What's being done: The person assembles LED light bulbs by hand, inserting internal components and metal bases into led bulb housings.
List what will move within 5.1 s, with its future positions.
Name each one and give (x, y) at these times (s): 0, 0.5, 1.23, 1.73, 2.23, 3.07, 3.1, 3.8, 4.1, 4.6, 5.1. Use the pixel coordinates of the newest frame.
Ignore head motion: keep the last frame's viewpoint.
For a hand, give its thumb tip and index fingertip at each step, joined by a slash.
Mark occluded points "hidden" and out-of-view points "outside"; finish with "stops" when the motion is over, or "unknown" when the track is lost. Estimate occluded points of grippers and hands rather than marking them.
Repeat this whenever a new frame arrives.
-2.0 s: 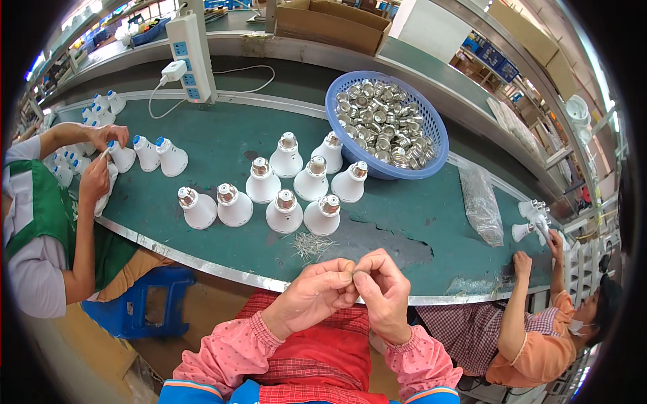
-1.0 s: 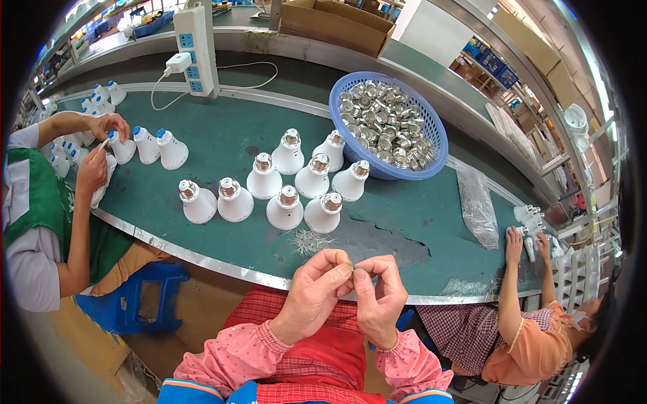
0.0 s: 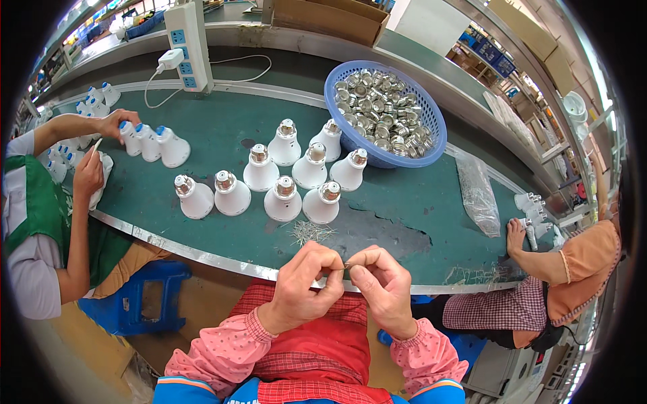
white LED bulb with metal base: (321, 203) (321, 203) (329, 201) (379, 262) stops
short thin metal wire: (345, 267) (346, 266) (386, 243) (399, 253) stops
left hand: (338, 271)/(339, 266) (337, 273)/(339, 266) (337, 202)/(329, 172) (387, 271)/(389, 243) stops
right hand: (352, 271)/(350, 264) (351, 271)/(352, 267) (392, 247)/(392, 246) (403, 255)/(409, 252) stops

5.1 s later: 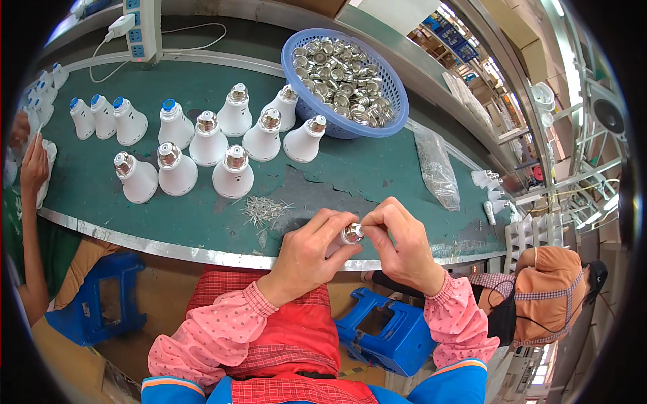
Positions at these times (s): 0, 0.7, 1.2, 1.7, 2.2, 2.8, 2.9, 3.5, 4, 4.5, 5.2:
white LED bulb with metal base: (344, 238) (343, 239) (343, 238) (342, 238) (342, 236) (342, 236) (343, 236) (343, 236) (342, 234) (384, 231) (420, 219)
short thin metal wire: (361, 226) (357, 224) (361, 222) (357, 223) (355, 222) (356, 223) (357, 222) (357, 223) (359, 219) (410, 246) hidden
right hand: (368, 231)/(371, 226) (358, 224)/(363, 222) (365, 220)/(364, 221) (362, 220)/(359, 219) (363, 221)/(361, 221) (362, 221)/(357, 217) (362, 222)/(357, 218) (361, 222)/(358, 219) (367, 217)/(356, 216) (420, 244)/(412, 243) (304, 211)/(304, 205)

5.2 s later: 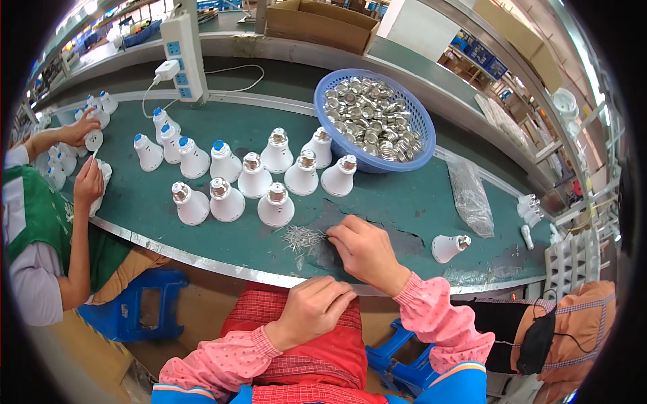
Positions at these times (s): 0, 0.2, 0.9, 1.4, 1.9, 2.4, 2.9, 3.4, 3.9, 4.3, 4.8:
short thin metal wire: hidden hidden (359, 245) (354, 254) (350, 253) (359, 259) (359, 264) (357, 255) (356, 260) (354, 264) (356, 247)
left hand: (352, 294)/(349, 290) (342, 293)/(339, 290) (351, 251)/(351, 245) (345, 258)/(347, 253) (338, 254)/(341, 251) (343, 257)/(350, 254) (348, 265)/(352, 261) (348, 256)/(348, 254) (351, 263)/(351, 261) (349, 266)/(350, 264) (286, 215)/(272, 191)
right hand: (338, 240)/(338, 235) (332, 236)/(329, 231) (366, 244)/(364, 244) (359, 259)/(362, 255) (359, 258)/(363, 254) (364, 265)/(369, 263) (363, 267)/(366, 263) (367, 267)/(368, 257) (361, 264)/(364, 262) (364, 266)/(365, 263) (363, 249)/(364, 248)

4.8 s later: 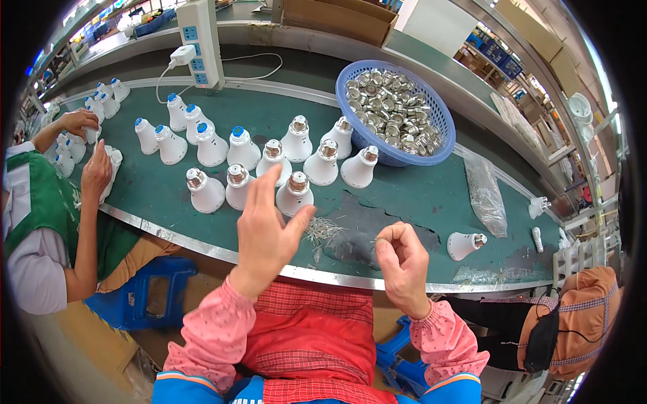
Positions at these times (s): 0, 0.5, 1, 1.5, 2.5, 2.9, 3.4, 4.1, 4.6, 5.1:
white LED bulb with metal base: (294, 195) (395, 254) (397, 255) (399, 256) (397, 256) (397, 253) (446, 238) stops
short thin metal wire: (373, 240) (421, 253) (414, 248) (416, 247) (412, 243) (413, 240) (452, 280) (373, 273) (365, 269) (368, 268)
left hand: (303, 205)/(289, 180) (399, 262)/(403, 235) (400, 263)/(405, 236) (403, 265)/(405, 238) (402, 263)/(405, 239) (403, 260)/(406, 236) (446, 249)/(448, 230) (367, 275)/(369, 270) (362, 272)/(362, 267) (363, 273)/(361, 268)
right hand: (380, 242)/(381, 242) (427, 254)/(429, 254) (419, 250)/(424, 245) (420, 253)/(426, 247) (417, 239)/(419, 241) (418, 236)/(419, 239) (461, 277)/(455, 277) (382, 274)/(375, 267) (373, 273)/(368, 264) (371, 272)/(368, 267)

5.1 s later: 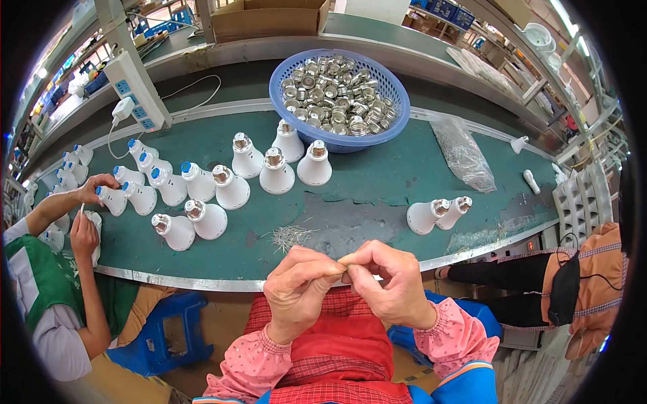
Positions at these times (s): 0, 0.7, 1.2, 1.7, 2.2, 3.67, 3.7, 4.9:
left hand: (341, 273)/(337, 269) (332, 266)/(341, 271) (342, 266)/(345, 266) (346, 275)/(345, 268) (347, 277)/(345, 270) (338, 279)/(339, 274) (339, 279)/(339, 274) (328, 273)/(325, 267)

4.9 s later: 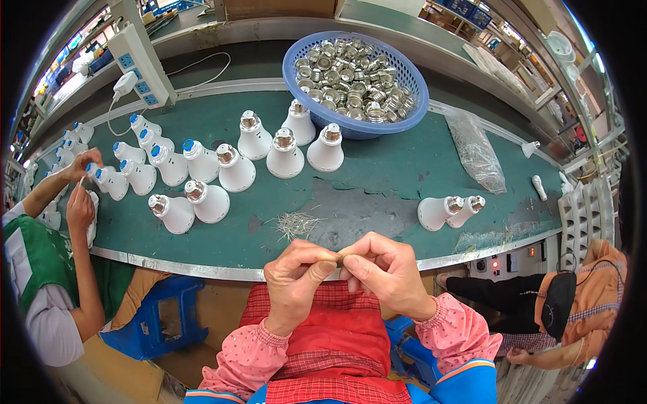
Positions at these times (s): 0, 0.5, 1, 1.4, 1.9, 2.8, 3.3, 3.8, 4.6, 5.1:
short thin metal wire: hidden hidden hidden (327, 232) (349, 245) (336, 255) (339, 255) stops
left hand: (334, 264)/(331, 258) (330, 263)/(327, 256) (284, 256)/(290, 276) (316, 242)/(313, 227) (341, 246)/(338, 242) (327, 260)/(328, 255) (324, 260)/(323, 255) (326, 255)/(336, 253) (330, 257)/(329, 252) (335, 257)/(335, 254)
right hand: (348, 261)/(343, 258) (350, 268)/(354, 270) (330, 209)/(329, 202) (335, 233)/(335, 229) (355, 251)/(356, 246) (346, 257)/(345, 253) (352, 266)/(355, 258) (346, 249)/(349, 245) stops

